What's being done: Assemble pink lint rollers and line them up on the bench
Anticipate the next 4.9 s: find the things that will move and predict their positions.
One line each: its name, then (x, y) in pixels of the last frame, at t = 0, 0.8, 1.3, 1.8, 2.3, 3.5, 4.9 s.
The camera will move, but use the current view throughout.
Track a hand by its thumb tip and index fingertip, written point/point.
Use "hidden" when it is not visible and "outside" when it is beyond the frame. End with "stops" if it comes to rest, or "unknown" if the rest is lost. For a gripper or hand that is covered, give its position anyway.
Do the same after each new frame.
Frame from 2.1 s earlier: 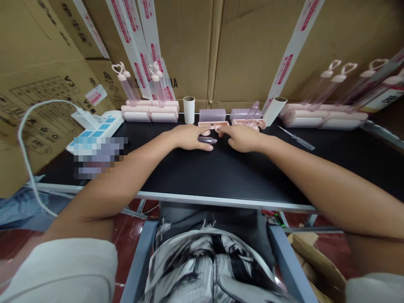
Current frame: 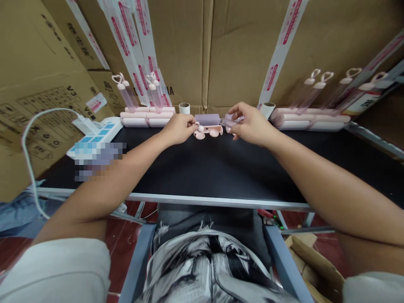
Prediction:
clear purple handle tube: (231, 123) (216, 125) (214, 125) (217, 118) stops
pink roller frame: (160, 115) (160, 115) (160, 115) (160, 115) (160, 115) (219, 119) (191, 96)
clear purple handle tube: (156, 100) (156, 100) (156, 100) (156, 100) hidden (194, 97) (163, 76)
pink heart-loop cap: (151, 82) (151, 82) (151, 82) (151, 82) hidden (176, 77) (137, 44)
translucent purple roller cover: (160, 123) (160, 123) (160, 123) (160, 123) (160, 123) (227, 131) (212, 141)
white adhesive paper roll: hidden hidden hidden hidden hidden (226, 128) (195, 110)
left hand: (197, 127)/(194, 129) (199, 134)/(198, 134) (201, 134)/(200, 130) (201, 139)/(199, 126) (160, 80)/(156, 84) (217, 100)/(204, 110) (181, 77)/(169, 91)
right hand: (227, 130)/(225, 116) (215, 124)/(213, 122) (210, 121)/(212, 116) (220, 111)/(219, 103) (227, 144)/(227, 145) (223, 139)/(227, 137) (217, 147)/(216, 136)

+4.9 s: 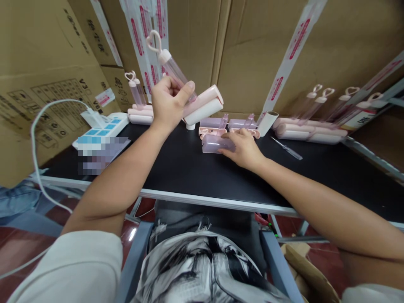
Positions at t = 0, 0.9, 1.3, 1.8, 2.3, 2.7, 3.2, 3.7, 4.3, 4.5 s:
pink roller frame: (201, 99) (213, 117) (250, 122) (236, 137) (234, 138) (235, 133) (226, 147) stops
clear purple handle tube: (178, 77) (196, 89) (227, 110) hidden hidden hidden hidden hidden (190, 161) (191, 162)
pink heart-loop cap: (158, 46) (183, 63) (204, 93) (186, 130) (183, 139) (183, 144) (183, 152) (183, 162) stops
white adhesive paper roll: (205, 112) (217, 129) (257, 132) (247, 140) (246, 141) (247, 140) (231, 146) (229, 146) (229, 147) (229, 150)
left hand: (195, 80)/(181, 92) (215, 99)/(197, 106) (219, 106)/(208, 88) (230, 143)/(226, 137) (234, 144)/(223, 140) (236, 148)/(241, 126) (235, 147)/(232, 143) (234, 150)/(225, 142) (235, 156)/(222, 141) (235, 159)/(222, 141)
right hand: (220, 150)/(220, 140) (221, 146)/(223, 122) (252, 124)/(251, 111) (237, 132)/(240, 124) (233, 134)/(237, 128) (233, 144)/(236, 129) (219, 159)/(223, 148) (217, 162)/(220, 146) stops

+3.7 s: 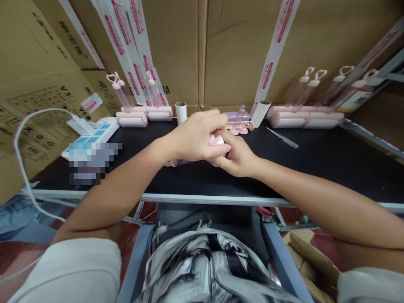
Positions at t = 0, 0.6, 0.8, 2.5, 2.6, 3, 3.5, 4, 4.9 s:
pink roller frame: (215, 141) (213, 141) (214, 143) hidden hidden hidden (179, 142) hidden hidden
clear purple handle tube: hidden (183, 162) (187, 162) (150, 163) (149, 160) hidden hidden hidden hidden
pink heart-loop cap: (172, 163) (171, 162) (171, 162) (139, 173) hidden hidden hidden hidden hidden
white adhesive paper roll: (218, 142) (218, 143) (219, 146) hidden (233, 135) (219, 144) (216, 145) (216, 145) (213, 148)
round pink end cap: hidden hidden hidden hidden (234, 124) (212, 139) (208, 141) (206, 141) (199, 141)
left hand: (223, 146)/(213, 139) (225, 152)/(210, 138) (224, 156)/(209, 138) (189, 147)/(179, 142) (186, 142)/(177, 139) (190, 139)/(186, 138) (188, 137)/(183, 136) (205, 144)/(211, 137) (199, 146)/(201, 136)

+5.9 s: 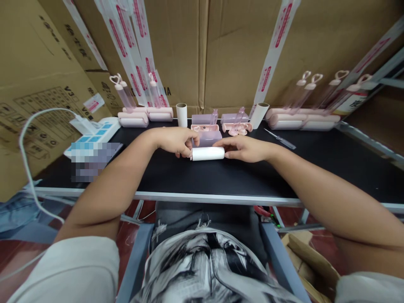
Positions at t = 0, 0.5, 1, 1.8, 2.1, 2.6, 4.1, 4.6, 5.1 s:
pink roller frame: hidden hidden hidden (163, 132) (163, 132) (163, 132) (163, 132) (171, 142) (157, 143)
white adhesive paper roll: (208, 153) (206, 151) (208, 154) (234, 125) (232, 134) (185, 121) (180, 126) stops
round pink end cap: (191, 154) (188, 153) (192, 156) (199, 160) (198, 158) (198, 158) (197, 159) (199, 154) (199, 154)
round pink end cap: hidden (224, 151) (226, 158) (230, 160) (230, 160) (230, 160) (220, 156) (211, 151) (210, 151)
left hand: (190, 159)/(196, 149) (186, 159)/(193, 149) (180, 165)/(183, 158) (197, 162)/(196, 161) (216, 143)/(217, 125) (186, 122)/(185, 105) (196, 157)/(191, 152) (175, 143)/(165, 140) (152, 154)/(147, 153)
right hand: (225, 157)/(213, 152) (226, 156)/(214, 149) (226, 166)/(230, 161) (244, 118)/(245, 109) (234, 128)/(238, 115) (224, 141)/(218, 137) (221, 162)/(221, 156) (211, 154)/(209, 148) (210, 153)/(211, 153)

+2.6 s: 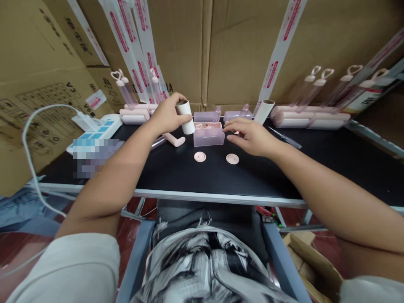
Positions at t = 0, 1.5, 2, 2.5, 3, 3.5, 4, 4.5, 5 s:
pink roller frame: (172, 139) (172, 139) (173, 140) (158, 141) (233, 137) (233, 141) (243, 115) (211, 141) (207, 143)
clear purple handle tube: (158, 143) hidden (152, 146) (147, 143) (218, 132) (211, 136) (190, 84) (205, 169) (198, 164)
round pink end cap: (232, 158) (222, 154) (213, 149) stops
left hand: (188, 119)/(186, 102) (197, 155)/(193, 150) (176, 141)/(166, 138) (153, 152)/(148, 150) (217, 146)/(206, 130) (219, 146)/(209, 142) (210, 106)/(191, 114) (199, 170)/(200, 167) (191, 169)/(187, 169)
right hand: (226, 139)/(220, 135) (223, 161)/(223, 155) (212, 152)/(211, 146) (212, 151)/(213, 152) (234, 135)/(220, 128) (235, 140)/(221, 138) (234, 129)/(238, 125) (215, 143)/(216, 143) (212, 142)/(211, 143)

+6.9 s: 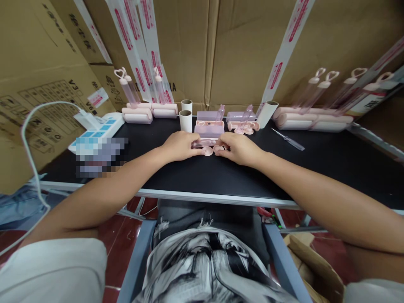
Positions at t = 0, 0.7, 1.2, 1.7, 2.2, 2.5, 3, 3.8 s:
clear purple handle tube: (205, 144) (204, 140) (214, 143) (226, 141) (234, 123) (230, 128) (225, 129) (224, 131)
pink heart-loop cap: hidden hidden hidden (215, 138) (205, 127) (208, 137) stops
left hand: (206, 153)/(194, 148) (203, 148)/(195, 143) (213, 149)/(208, 142) (215, 144)/(210, 141) (203, 132)/(204, 130) (210, 138)/(200, 141) (206, 143)/(202, 145) (207, 143)/(204, 146)
right hand: (218, 153)/(220, 149) (219, 145)/(225, 143) (222, 148)/(219, 142) (223, 147)/(223, 147) (234, 129)/(237, 122) (227, 129)/(235, 114) (219, 133)/(221, 121) (217, 140)/(220, 128)

